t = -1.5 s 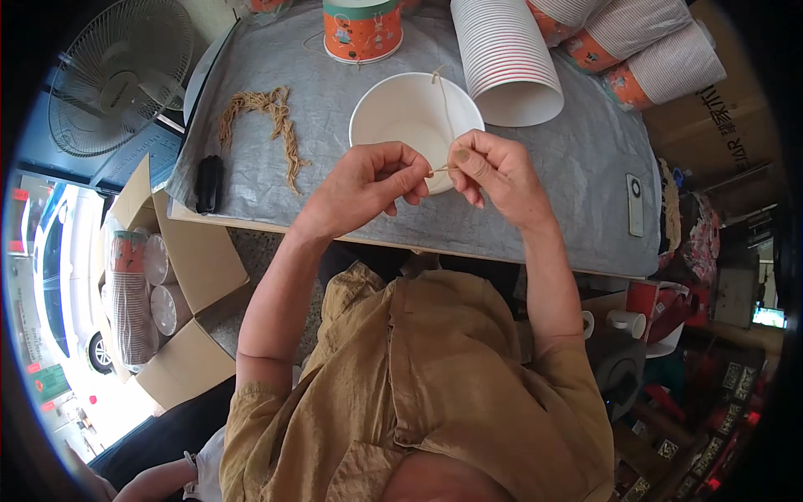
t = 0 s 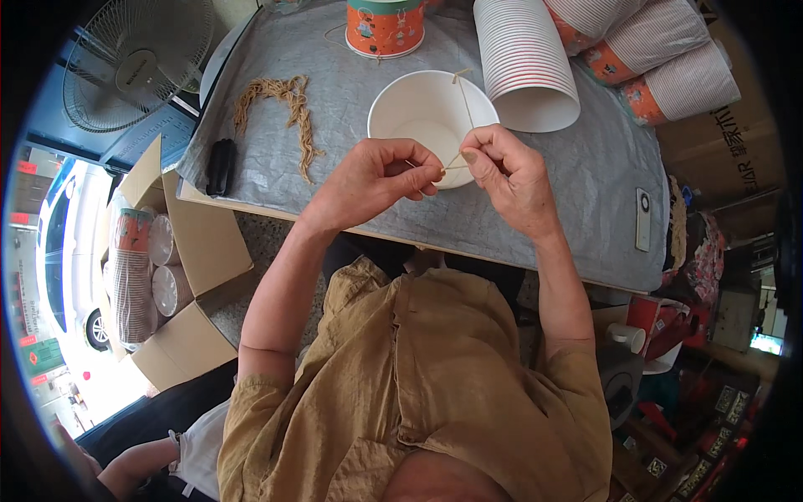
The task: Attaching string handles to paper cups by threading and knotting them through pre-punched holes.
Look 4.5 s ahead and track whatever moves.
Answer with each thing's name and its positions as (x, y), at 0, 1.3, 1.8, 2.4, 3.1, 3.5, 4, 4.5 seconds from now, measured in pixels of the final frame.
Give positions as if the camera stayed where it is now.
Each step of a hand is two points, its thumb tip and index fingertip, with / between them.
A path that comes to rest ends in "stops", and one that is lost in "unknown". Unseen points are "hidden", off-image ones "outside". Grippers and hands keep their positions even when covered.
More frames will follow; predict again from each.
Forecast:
orange printed paper cup: (432, 123) (445, 127) (447, 128) (448, 130) (448, 131) (450, 131) (453, 135) (455, 137)
tan string handle: (468, 113) (480, 120) (486, 128) (483, 133) (475, 132) (481, 128) stops
left hand: (436, 171)/(440, 174) (427, 172)/(427, 161) (427, 162)/(425, 148) (430, 167)/(432, 158) (437, 176)/(439, 166) (438, 173)/(440, 169) (438, 177)/(435, 173) (439, 177)/(432, 173)
right hand: (467, 154)/(467, 152) (460, 150)/(453, 152) (447, 178)/(450, 160) (448, 177)/(452, 168) (453, 167)/(452, 169) (462, 153)/(454, 157) (455, 175)/(448, 169) (461, 171)/(457, 165)

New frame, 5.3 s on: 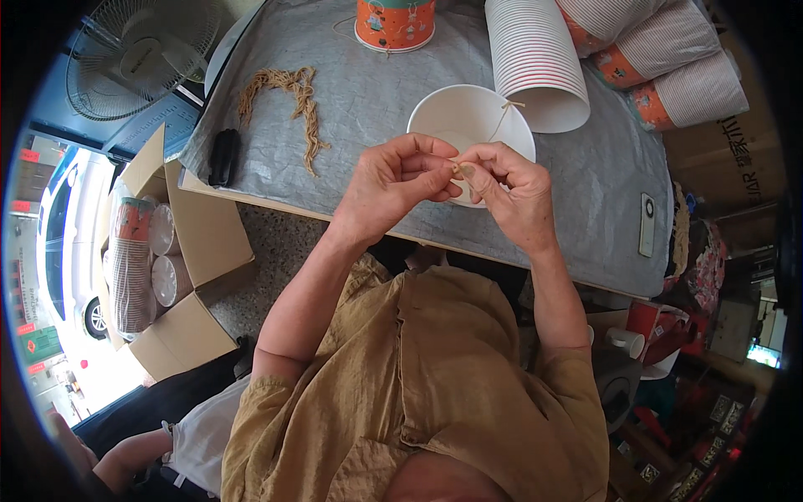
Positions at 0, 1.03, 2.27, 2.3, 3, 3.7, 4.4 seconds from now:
orange printed paper cup: (469, 131) (472, 134) (483, 178) (490, 181) (506, 198) (490, 164) (515, 47)
tan string handle: (494, 131) (506, 131) (404, 185) (413, 186) (469, 239) (422, 174) (418, 54)
left hand: (449, 169)/(452, 155) (459, 173)/(459, 169) (399, 191)/(410, 186) (407, 193)/(418, 189) (511, 265)/(510, 231) (442, 185)/(440, 159) (375, 13)/(374, 7)
right hand: (464, 169)/(460, 162) (480, 171)/(483, 165) (525, 246)/(572, 149) (520, 260)/(563, 158) (572, 232)/(549, 184) (536, 200)/(533, 151) (558, 93)/(590, 22)

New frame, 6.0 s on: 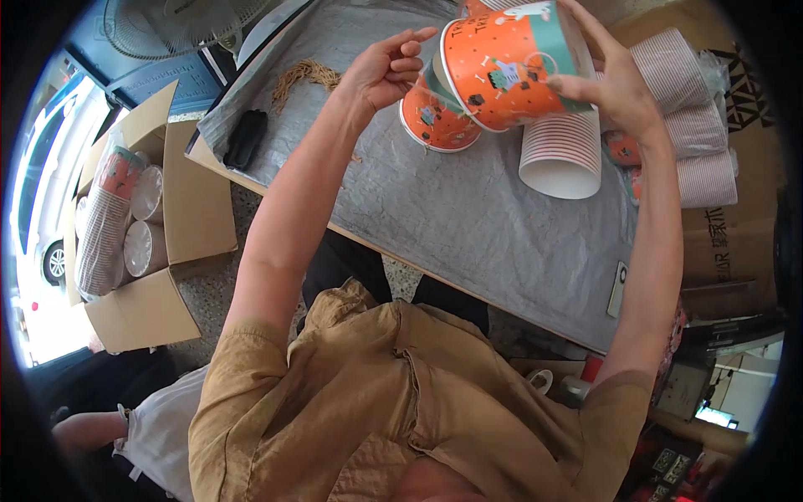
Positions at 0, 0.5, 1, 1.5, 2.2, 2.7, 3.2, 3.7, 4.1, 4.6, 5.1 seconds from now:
orange printed paper cup: (512, 65) (471, 72) (450, 92) (454, 93) (451, 99) (447, 98) (447, 98) (447, 99) (433, 91) (445, 96) (452, 96)
tan string handle: (433, 94) (411, 101) (399, 113) (404, 130) (402, 138) (400, 131) (403, 126) (400, 116) (389, 124) (399, 132) (411, 140)
left hand: (403, 31)/(425, 30) (391, 56)/(406, 55) (392, 85)/(396, 90) (399, 111)/(393, 106) (406, 133)/(387, 115) (386, 105)/(377, 96) (393, 91)/(388, 95) (402, 75)/(393, 83) (386, 107)/(378, 103) (403, 135)/(398, 131) (414, 146)/(404, 135)
right hand: (567, 98)/outside (484, 72)/outside (464, 95)/(469, 19) (457, 102)/(464, 27) (450, 111)/(453, 32) (450, 112)/(452, 38) unknown

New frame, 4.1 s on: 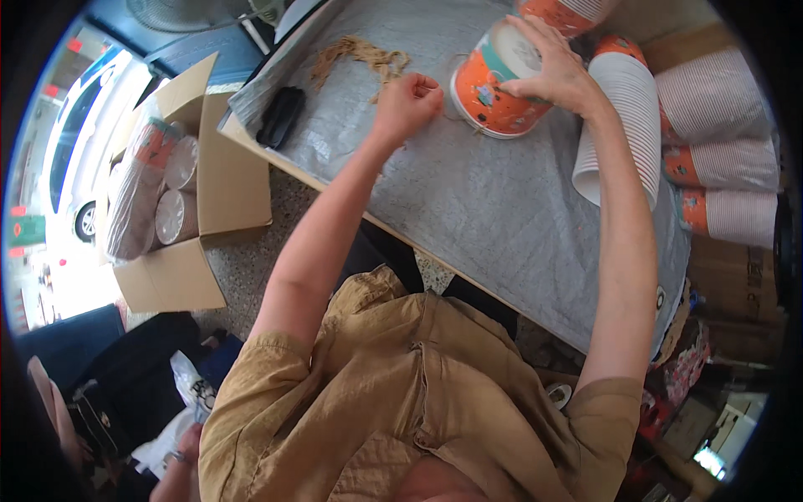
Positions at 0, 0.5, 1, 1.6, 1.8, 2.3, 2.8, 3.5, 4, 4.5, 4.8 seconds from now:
orange printed paper cup: (502, 83) (512, 89) (518, 90) (526, 91) (523, 91) (525, 88) (525, 81) (525, 85) (528, 78) (543, 54) (543, 54)
tan string handle: (449, 110) (461, 121) (473, 132) (480, 129) (479, 128) (480, 124) (478, 113) (469, 56) stops
left hand: (448, 92)/(440, 87) (463, 125)/(458, 119) (474, 138)/(465, 124) (475, 133)/(471, 126) (479, 135)/(472, 128) (478, 131)/(474, 128) (480, 121)/(475, 115) (465, 138)/(462, 124) (494, 135)/(462, 74) (506, 125)/(491, 88) (527, 141)/(523, 107)

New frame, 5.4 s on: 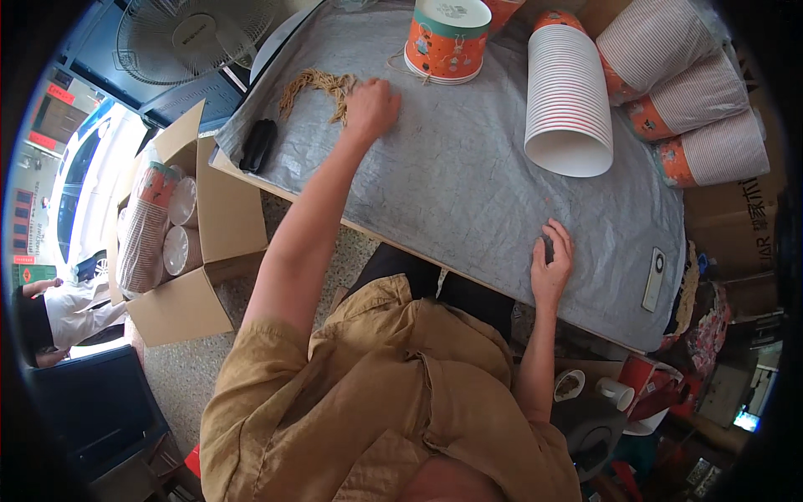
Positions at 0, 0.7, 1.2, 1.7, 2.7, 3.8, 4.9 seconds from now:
orange printed paper cup: (568, 152) (567, 148) (564, 147) (552, 184) (471, 164) (465, 100) (465, 100)
left hand: (402, 102)/(393, 93) (535, 136)/(529, 126) (526, 130)/(520, 127) (502, 165)/(499, 135) (440, 164)/(446, 151) (351, 137)/(352, 125) (360, 122)/(368, 97)
right hand: (540, 241)/(545, 227) (590, 169)/(597, 171) (593, 164)/(593, 170) (592, 204)/(598, 202) (504, 172)/(514, 146) (403, 185)/(403, 171) (467, 188)/(466, 195)

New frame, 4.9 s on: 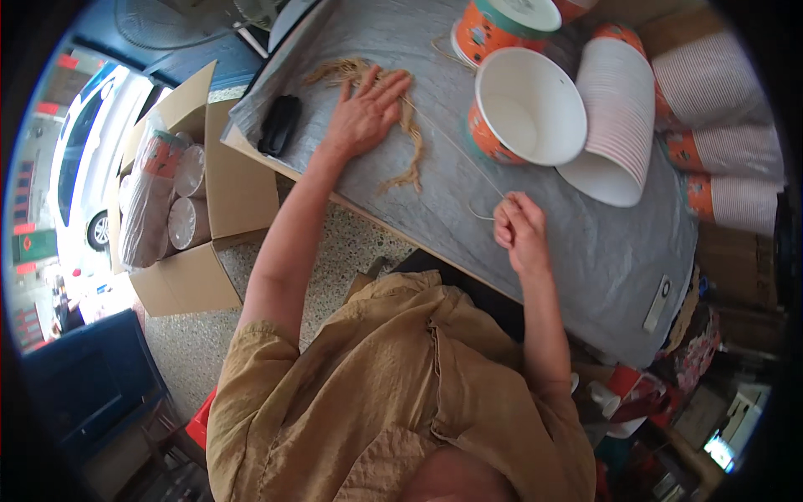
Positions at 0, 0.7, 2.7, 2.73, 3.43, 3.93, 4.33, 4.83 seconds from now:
orange printed paper cup: (527, 108) (527, 108) (527, 108) (527, 108) (519, 186) (524, 187) (525, 182) (525, 175)
tan string handle: (483, 176) (527, 199) (533, 228) (537, 229) (505, 232) (503, 231) (499, 227) (502, 223)
left hand: (395, 107)/(406, 80) (465, 185)/(466, 168) (471, 147)/(477, 131) (468, 130)/(476, 109) (461, 239)/(478, 233) (458, 242)/(480, 234) (460, 240)/(483, 232) (471, 231)/(489, 227)
right hand: (505, 198)/(503, 204) (568, 240)/(580, 228) (541, 227)/(539, 231) (547, 228)/(545, 232) (517, 228)/(522, 240) (513, 230)/(519, 240) (510, 229)/(515, 237) (515, 217)/(518, 221)

